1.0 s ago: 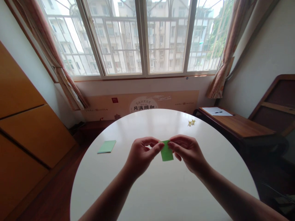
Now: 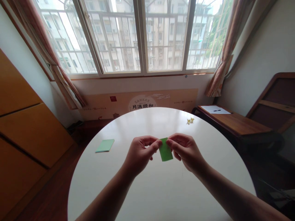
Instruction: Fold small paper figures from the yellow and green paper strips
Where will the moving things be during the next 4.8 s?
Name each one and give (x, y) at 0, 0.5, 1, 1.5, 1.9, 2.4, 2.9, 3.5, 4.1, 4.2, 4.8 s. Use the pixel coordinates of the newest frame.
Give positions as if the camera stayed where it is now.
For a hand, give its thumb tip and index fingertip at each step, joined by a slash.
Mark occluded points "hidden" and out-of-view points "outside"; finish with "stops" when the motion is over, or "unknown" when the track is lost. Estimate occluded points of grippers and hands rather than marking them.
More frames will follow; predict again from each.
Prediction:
folded green paper: (165, 150) (166, 151) (167, 151) (164, 154) (163, 151) (162, 153) (162, 153) (167, 142) (159, 135) (161, 138) (160, 147)
left hand: (162, 142)/(164, 146) (163, 143)/(165, 147) (165, 144)/(165, 146) (163, 145)/(163, 149) (162, 142)/(162, 146) (162, 145)/(163, 149) (161, 147)/(162, 151) (158, 139)/(158, 138) (162, 139)/(161, 143) (166, 144)/(164, 145) (162, 142)/(161, 145)
right hand: (167, 142)/(167, 145) (167, 141)/(169, 147) (169, 139)/(171, 146) (165, 143)/(166, 147) (165, 141)/(166, 146) (164, 144)/(163, 146) (165, 141)/(165, 144) (171, 131)/(170, 134) (162, 142)/(162, 143) (167, 137)/(167, 138) (164, 142)/(164, 144)

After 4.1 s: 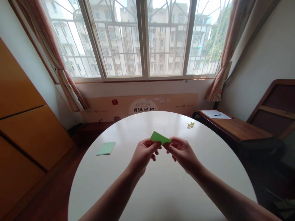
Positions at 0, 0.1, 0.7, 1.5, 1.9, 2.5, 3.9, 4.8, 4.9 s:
folded green paper: (160, 139) (162, 142) (162, 150) (163, 152) (166, 148) (162, 149) (160, 159) stops
left hand: (164, 143)/(162, 147) (167, 147)/(165, 149) (164, 145)/(163, 148) (164, 147)/(164, 151) (165, 148)/(162, 153) (162, 145)/(158, 150) (161, 153)/(159, 156) (164, 153)/(161, 155) (164, 154)/(161, 155)
right hand: (163, 146)/(163, 147) (168, 141)/(168, 142) (166, 146)/(165, 148) (167, 145)/(166, 148) (166, 142)/(165, 145) (162, 148)/(164, 151) (169, 158)/(168, 160) (162, 152)/(164, 157) (162, 152)/(163, 157)

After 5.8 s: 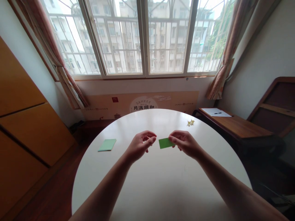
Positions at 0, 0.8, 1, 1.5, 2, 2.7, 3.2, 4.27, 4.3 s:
folded green paper: (166, 143) (160, 143) (159, 144) (156, 148) (155, 150) (156, 149) (155, 148) (157, 148) (158, 148)
left hand: (156, 139)/(156, 140) (159, 140)/(157, 146) (159, 141)/(158, 147) (159, 141)/(155, 149) (159, 143)/(156, 149) (160, 143)/(159, 147) stops
right hand: (168, 137)/(169, 142) (164, 142)/(166, 141) (164, 143)/(166, 141) (163, 148)/(161, 147) (162, 151)/(160, 150) (162, 147)/(162, 146) (162, 146)/(161, 145) (162, 145)/(160, 143) (163, 143)/(161, 143)

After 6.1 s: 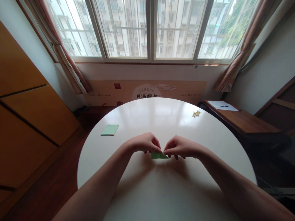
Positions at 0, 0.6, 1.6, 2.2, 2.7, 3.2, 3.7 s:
right hand: (166, 154)/(166, 158) (167, 157)/(166, 160) (167, 157)/(165, 159) (167, 158)/(164, 159) (171, 160)/(168, 160) (176, 165)/(172, 165) (173, 162)/(168, 167)

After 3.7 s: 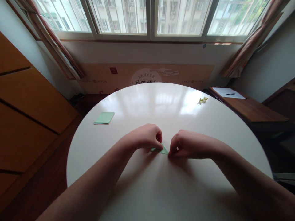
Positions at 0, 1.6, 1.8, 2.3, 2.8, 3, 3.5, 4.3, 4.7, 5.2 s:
folded green paper: (161, 150) (162, 151) (162, 151) (162, 150) (161, 148) (162, 141) (165, 132) (166, 130) (166, 123) (167, 120)
left hand: (160, 149)/(159, 148) (158, 148)/(159, 148) (158, 147)/(160, 148) (159, 150)/(159, 145) (163, 154)/(160, 147) (166, 145)/(162, 145) (172, 123)/(170, 136) (171, 125)/(166, 133) (170, 117)/(165, 124) (172, 116)/(167, 124)
right hand: (175, 156)/(170, 160) (181, 156)/(177, 165) (174, 144)/(171, 149) (168, 150)/(169, 152) (168, 150)/(169, 153) (167, 144)/(168, 148) (177, 119)/(178, 130) (178, 130)/(181, 135) (181, 118)/(179, 125) (180, 123)/(180, 116)

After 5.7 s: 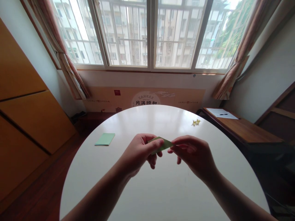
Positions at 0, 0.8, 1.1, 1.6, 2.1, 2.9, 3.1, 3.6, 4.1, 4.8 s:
folded green paper: (161, 144) (159, 143) (158, 142) (158, 143) (158, 142) (156, 141) (158, 142) (160, 146) (159, 143) (161, 144)
left hand: (166, 141)/(164, 152) (167, 145)/(164, 152) (164, 144)/(163, 151) (164, 146)/(163, 153) (164, 146)/(163, 153) (163, 144)/(161, 151) (163, 146)/(162, 153) (165, 152)/(164, 159) (163, 146)/(161, 153) (165, 146)/(165, 148)
right hand: (171, 149)/(172, 147) (171, 150)/(170, 147) (176, 143)/(171, 140) (168, 145)/(167, 150) (167, 145)/(166, 150) (171, 143)/(174, 147) (170, 143)/(172, 146) (171, 154)/(172, 155) (174, 144)/(175, 147) (169, 146)/(169, 149)

